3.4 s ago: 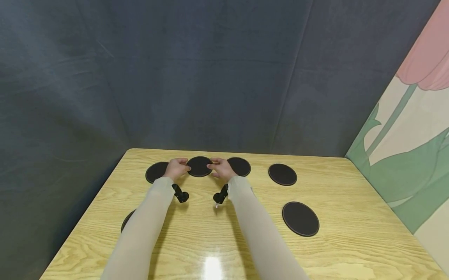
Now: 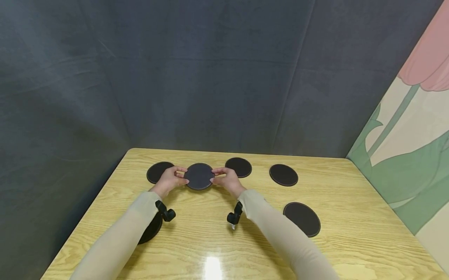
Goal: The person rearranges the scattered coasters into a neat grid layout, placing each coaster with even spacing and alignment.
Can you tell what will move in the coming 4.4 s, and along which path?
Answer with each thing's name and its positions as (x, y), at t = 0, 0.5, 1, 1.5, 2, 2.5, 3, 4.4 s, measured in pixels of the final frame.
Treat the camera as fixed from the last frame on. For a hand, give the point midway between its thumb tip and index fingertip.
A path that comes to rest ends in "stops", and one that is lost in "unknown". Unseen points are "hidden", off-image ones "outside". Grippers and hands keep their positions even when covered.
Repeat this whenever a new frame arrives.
left hand: (193, 176) (191, 177) (192, 178) (193, 179) (193, 179) (193, 180) (193, 179) (206, 167)
right hand: (216, 176) (213, 177) (214, 178) (214, 179) (214, 179) (214, 179) (214, 179) (223, 161)

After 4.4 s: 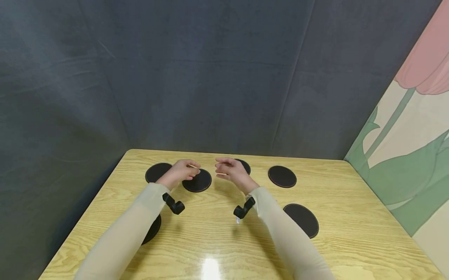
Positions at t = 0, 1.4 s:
left hand: (205, 168) (235, 158)
right hand: (222, 163) (255, 157)

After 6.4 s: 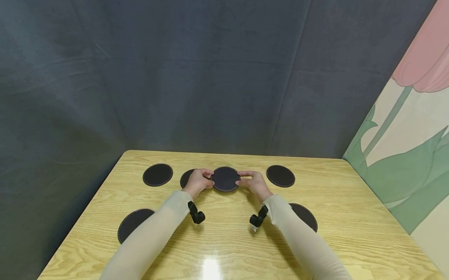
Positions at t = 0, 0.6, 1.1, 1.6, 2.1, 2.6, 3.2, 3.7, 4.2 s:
left hand: (220, 178) (219, 179) (219, 180) (219, 181) (219, 181) (219, 181) (220, 179) (229, 173) (247, 167)
right hand: (241, 177) (241, 179) (241, 181) (240, 182) (240, 183) (240, 182) (244, 177) (258, 165) (280, 163)

